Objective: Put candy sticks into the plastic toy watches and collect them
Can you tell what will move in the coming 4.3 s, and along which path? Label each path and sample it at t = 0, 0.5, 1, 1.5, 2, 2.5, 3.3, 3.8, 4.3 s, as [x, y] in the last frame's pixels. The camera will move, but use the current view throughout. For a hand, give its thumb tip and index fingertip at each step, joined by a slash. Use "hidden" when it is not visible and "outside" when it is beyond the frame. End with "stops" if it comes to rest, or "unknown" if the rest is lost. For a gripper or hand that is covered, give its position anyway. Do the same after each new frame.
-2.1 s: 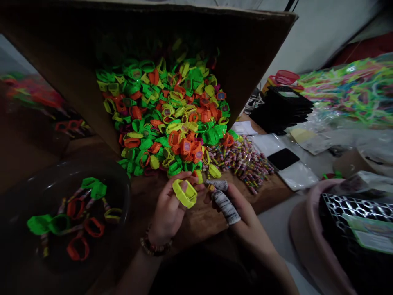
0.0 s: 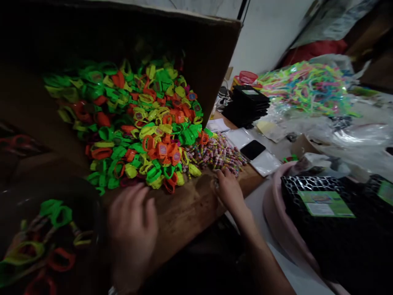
green toy watch: hidden hidden [172, 177] [175, 190] [183, 208] [183, 214] [175, 222] [56, 262] [56, 262]
wrapped candy stick: hidden hidden [211, 174] [199, 191] [201, 202] [202, 206] [186, 224] hidden hidden
left hand: [163, 199]/[160, 186] [171, 185]/[167, 188] [171, 185]/[173, 181] [175, 194]/[173, 189] [181, 220]/[180, 215] [180, 226]/[185, 221] [171, 232]/[179, 229] [145, 208]/[144, 202] [174, 197]/[176, 194]
right hand: [220, 183]/[214, 175] [219, 179]/[216, 173] [211, 190]/[205, 181] [200, 198]/[197, 198] [211, 219]/[198, 208] [210, 221]/[198, 216] [188, 231]/[189, 232] [218, 181]/[213, 181] [193, 198]/[188, 193]

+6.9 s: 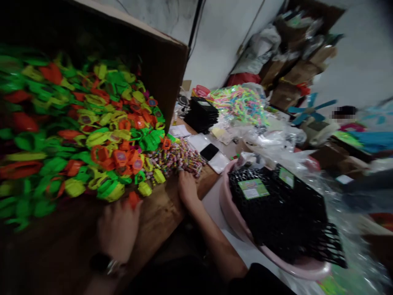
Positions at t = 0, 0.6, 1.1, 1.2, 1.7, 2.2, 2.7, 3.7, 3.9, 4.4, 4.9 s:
orange toy watch: [133, 199] [137, 209] [137, 213] [138, 213] [137, 239] outside stops
yellow toy watch: [144, 189] [144, 189] [144, 189] [144, 189] [144, 189] [144, 189] [148, 193] [141, 215] [137, 227] [120, 234] [119, 237]
wrapped candy stick: hidden [158, 199] [152, 206] [151, 208] [145, 232] hidden hidden hidden hidden hidden hidden
wrapped candy stick: hidden hidden hidden hidden hidden hidden [164, 192] [155, 214] [149, 219] [134, 233] [139, 226]
left hand: [136, 203]/[131, 211] [143, 216]/[143, 210] [135, 224]/[143, 217] [133, 227]/[142, 218] [136, 242]/[141, 236] [48, 259]/[21, 231] [149, 199]/[150, 200] [144, 217]/[146, 227] [139, 226]/[141, 236] [120, 233]/[120, 234] [111, 238]/[120, 240]
right hand: [185, 179]/[179, 176] [157, 208]/[154, 200] [161, 218]/[150, 210] [160, 216]/[149, 210] [144, 237]/[148, 240] [194, 184]/[190, 184] [174, 200]/[165, 194] [157, 212]/[157, 214] [153, 223]/[155, 230] [139, 230]/[142, 238] [150, 242]/[134, 233]

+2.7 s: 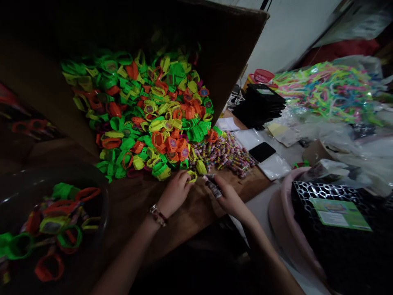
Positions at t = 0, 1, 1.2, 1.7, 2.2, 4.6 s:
yellow toy watch: [192, 176] [187, 194] [182, 202] [168, 203] [169, 207] hidden
wrapped candy stick: [206, 179] [198, 197] [192, 199] [179, 207] [187, 202] hidden
left hand: [192, 182]/[192, 183] [189, 197]/[189, 205] [184, 203]/[184, 211] [169, 203]/[168, 203] [166, 204]/[170, 208] unknown
right hand: [215, 189]/[206, 181] [200, 196]/[200, 198] [195, 204]/[196, 210] [184, 206]/[185, 213] [195, 220]/[184, 207] [222, 160]/[219, 153]

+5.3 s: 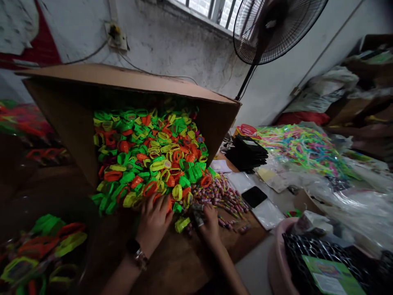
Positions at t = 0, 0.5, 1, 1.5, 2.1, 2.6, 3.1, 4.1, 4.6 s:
orange toy watch: hidden [169, 194] [154, 190] [167, 214] [172, 222] [170, 226] [167, 228] outside outside
yellow toy watch: [182, 224] [182, 224] [182, 224] [182, 224] [182, 224] [182, 224] [182, 224] [182, 224] [172, 222]
wrapped candy stick: hidden hidden hidden [190, 210] [197, 223] [188, 230] [185, 227] hidden hidden
left hand: [171, 208]/[171, 197] [171, 199]/[171, 198] [161, 190]/[148, 183] [174, 211]/[174, 208] [183, 227]/[174, 211] [179, 222]/[172, 222] [184, 229]/[169, 225] unknown
right hand: [199, 215]/[197, 214] [197, 207]/[197, 195] [192, 208]/[194, 194] [195, 227]/[194, 205] [202, 242]/[195, 219] [195, 250]/[187, 224] [191, 243]/[187, 240] [206, 232]/[199, 225] [206, 250]/[196, 243]

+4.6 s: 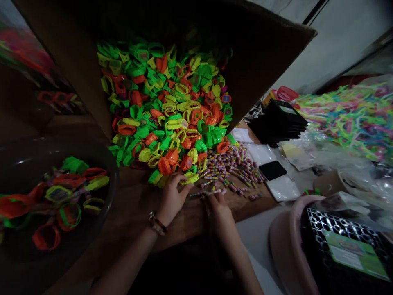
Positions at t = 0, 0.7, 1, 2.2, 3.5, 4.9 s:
yellow toy watch: [190, 178] [187, 191] [187, 191] [184, 203] hidden [18, 241]
green toy watch: [155, 177] [155, 177] [155, 177] [155, 177] [155, 177] [176, 196]
wrapped candy stick: [212, 193] [202, 189] [204, 189] [202, 199] hidden hidden
wrapped candy stick: hidden hidden hidden hidden [196, 201] [193, 193]
left hand: [190, 185]/[188, 183] [194, 192]/[195, 176] [195, 194]/[195, 177] [195, 204]/[191, 190] [141, 192]/[138, 173] [177, 208]/[182, 204]
right hand: [212, 205]/[203, 199] [207, 201]/[202, 190] [211, 204]/[204, 192] [209, 211]/[199, 199] [207, 206]/[198, 199] [201, 204]/[192, 193]

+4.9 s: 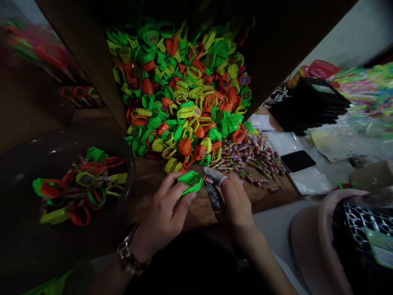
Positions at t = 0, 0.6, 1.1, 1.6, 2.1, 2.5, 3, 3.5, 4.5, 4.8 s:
green toy watch: [190, 183] [186, 200] [134, 190] [73, 178] stops
orange toy watch: hidden [184, 176] [184, 176] [192, 172] [190, 176] [192, 177] [191, 175] [192, 179] [54, 203] [54, 203]
wrapped candy stick: [208, 180] [197, 198] hidden hidden hidden hidden hidden hidden hidden hidden
left hand: [191, 193]/[197, 191] [186, 205]/[190, 208] [146, 184]/[130, 158] [193, 176]/[191, 179] [192, 177]/[189, 167] [195, 178]/[189, 169] [197, 179]/[191, 170] [197, 185]/[197, 180] [171, 175]/[167, 166] [182, 168]/[180, 169]
right hand: [217, 191]/[207, 179] [202, 204]/[201, 210] [235, 185]/[226, 178] [233, 179]/[234, 173] [241, 173]/[238, 170] [236, 176]/[232, 170] [213, 190]/[209, 180] [211, 194]/[206, 189] [244, 189]/[239, 189] [225, 187]/[218, 177]

